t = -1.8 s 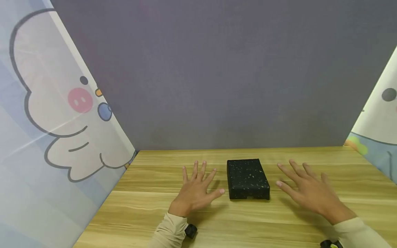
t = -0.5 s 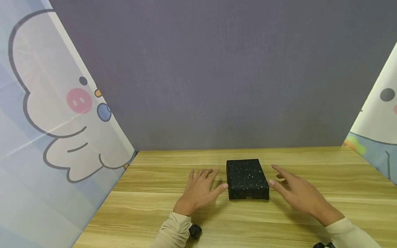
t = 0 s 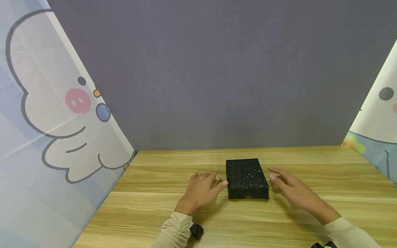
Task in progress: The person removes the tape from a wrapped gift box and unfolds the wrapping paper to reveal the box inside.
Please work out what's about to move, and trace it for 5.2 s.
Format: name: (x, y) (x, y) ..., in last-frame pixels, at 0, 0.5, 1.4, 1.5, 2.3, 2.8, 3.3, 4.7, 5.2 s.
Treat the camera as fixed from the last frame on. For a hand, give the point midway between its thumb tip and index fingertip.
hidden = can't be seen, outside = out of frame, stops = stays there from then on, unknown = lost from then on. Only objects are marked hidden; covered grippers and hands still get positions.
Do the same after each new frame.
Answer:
right hand: (272, 174) (268, 176) (267, 182) (267, 182) (266, 182) (266, 184) (267, 185) stops

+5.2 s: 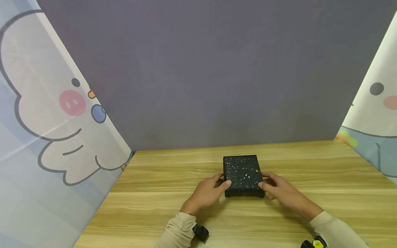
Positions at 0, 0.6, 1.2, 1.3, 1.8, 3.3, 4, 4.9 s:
right hand: (263, 182) (263, 183) (264, 179) (264, 179) (263, 181) (264, 178) (268, 174) (267, 176)

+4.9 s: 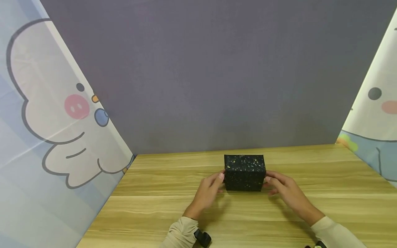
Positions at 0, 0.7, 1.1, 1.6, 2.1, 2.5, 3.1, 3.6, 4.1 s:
gift box wrapped in black speckled paper: (244, 172) (244, 172) (244, 172) (244, 171) (245, 179) (245, 179) (245, 181) (247, 184) (246, 185)
left hand: (225, 175) (224, 175) (224, 175) (225, 175) (221, 172) (225, 174) (229, 178) (232, 181) (233, 183)

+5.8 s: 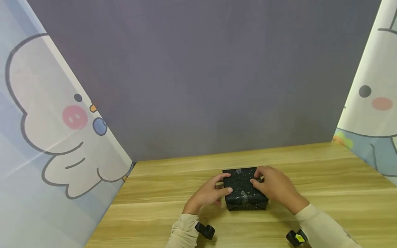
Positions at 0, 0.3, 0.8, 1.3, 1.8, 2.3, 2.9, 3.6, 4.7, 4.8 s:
right hand: (255, 185) (255, 186) (256, 186) (259, 185) (262, 182) (263, 182) (272, 180) (274, 186) stops

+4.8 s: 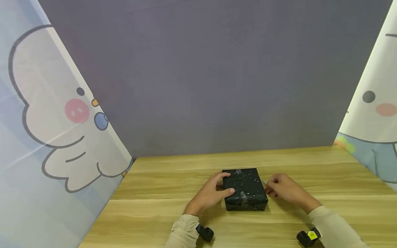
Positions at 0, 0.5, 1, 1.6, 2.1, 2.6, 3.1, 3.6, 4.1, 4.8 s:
right hand: (270, 190) (270, 190) (268, 189) (268, 188) (268, 188) (267, 188) (265, 183) (263, 182) (264, 178) (262, 174)

